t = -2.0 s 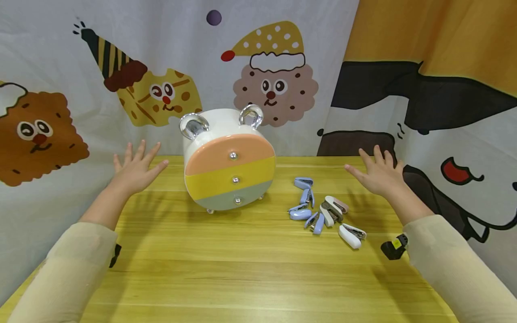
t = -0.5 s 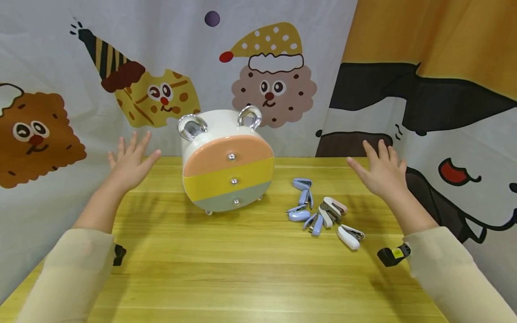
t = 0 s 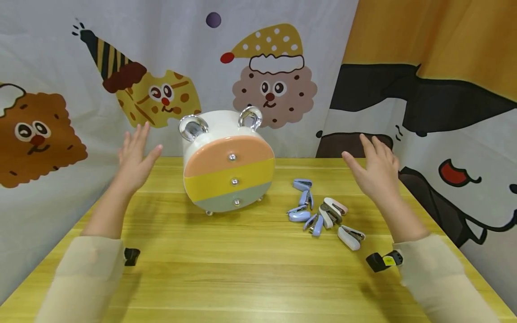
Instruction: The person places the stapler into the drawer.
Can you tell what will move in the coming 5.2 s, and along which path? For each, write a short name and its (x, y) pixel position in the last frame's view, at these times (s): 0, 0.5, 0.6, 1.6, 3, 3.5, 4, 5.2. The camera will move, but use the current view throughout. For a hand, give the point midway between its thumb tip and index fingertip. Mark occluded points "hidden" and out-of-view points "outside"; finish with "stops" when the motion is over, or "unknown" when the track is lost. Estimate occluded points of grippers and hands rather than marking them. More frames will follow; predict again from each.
orange drawer with silver knob: (231, 155) (231, 155) (231, 155) (231, 155) (231, 155) (231, 155) (231, 155) (236, 167)
left hand: (153, 133) (162, 132) (163, 132) (173, 129) (183, 135) stops
right hand: (357, 143) (338, 140) (334, 140) (286, 150) (244, 158) (232, 158) (231, 156) (237, 170)

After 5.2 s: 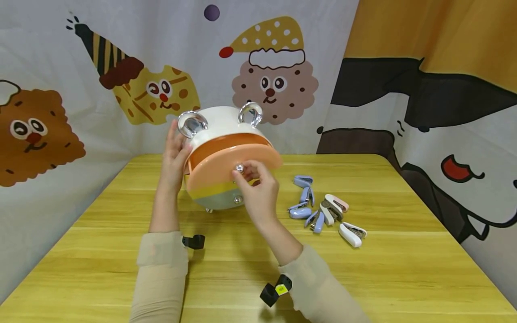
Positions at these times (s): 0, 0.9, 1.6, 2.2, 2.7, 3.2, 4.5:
right hand: (238, 168) (240, 178) (254, 176) (279, 174) (301, 171) (323, 165) (343, 192)

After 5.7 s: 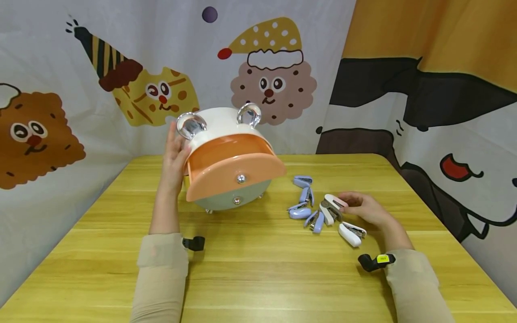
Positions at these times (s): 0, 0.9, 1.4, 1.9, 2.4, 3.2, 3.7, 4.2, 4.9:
white and gray mini stapler: (335, 204) (335, 201) (334, 189) (330, 177) (320, 162) (284, 142) (271, 145) (266, 145) hidden
right hand: (341, 203) (340, 203) (340, 190) (337, 178) (330, 163) (292, 143) (278, 145) (273, 145) (271, 141)

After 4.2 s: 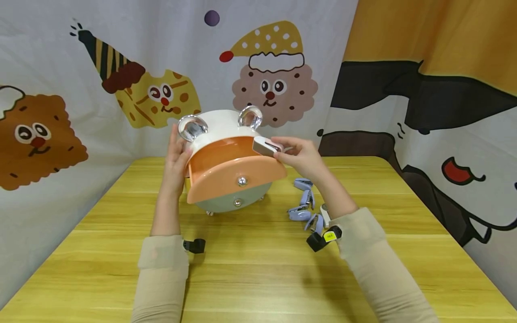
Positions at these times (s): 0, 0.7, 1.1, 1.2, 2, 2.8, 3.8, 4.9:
blue mini stapler: (303, 184) (303, 184) (303, 184) (303, 184) (303, 184) (303, 184) (302, 184) (306, 173)
right hand: (274, 147) (272, 143) (284, 147) (289, 149) (304, 164) (309, 178) (307, 182) (313, 170)

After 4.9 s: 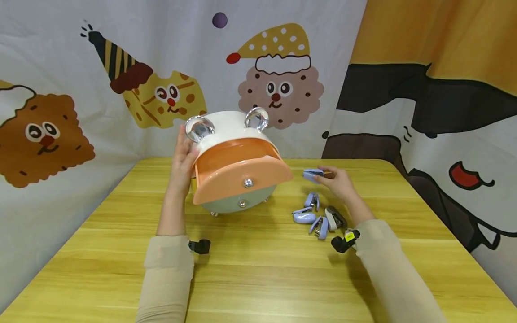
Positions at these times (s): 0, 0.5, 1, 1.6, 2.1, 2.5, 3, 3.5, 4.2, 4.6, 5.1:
blue mini stapler: (313, 175) (312, 166) (306, 156) (287, 144) (261, 144) (245, 144) (237, 147) hidden hidden hidden hidden
right hand: (318, 172) (318, 163) (312, 153) (294, 142) (268, 141) (253, 141) (244, 144) (245, 144) (281, 145) (299, 156) (315, 172)

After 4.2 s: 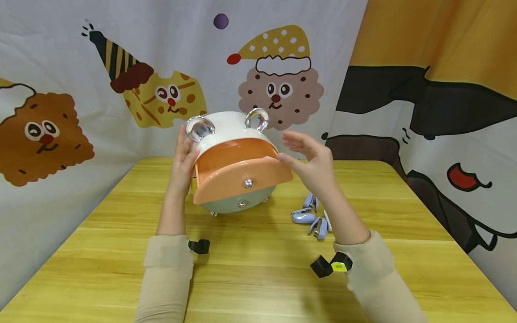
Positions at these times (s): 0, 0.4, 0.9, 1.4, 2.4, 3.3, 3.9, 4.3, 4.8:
white and gray mini stapler: (328, 221) (328, 221) (328, 221) (328, 221) (328, 221) (334, 219) (336, 216) (336, 209) (334, 202)
right hand: (281, 145) (300, 156) (315, 172) (327, 185) (334, 205) (330, 217) (330, 215) (331, 206) (327, 197)

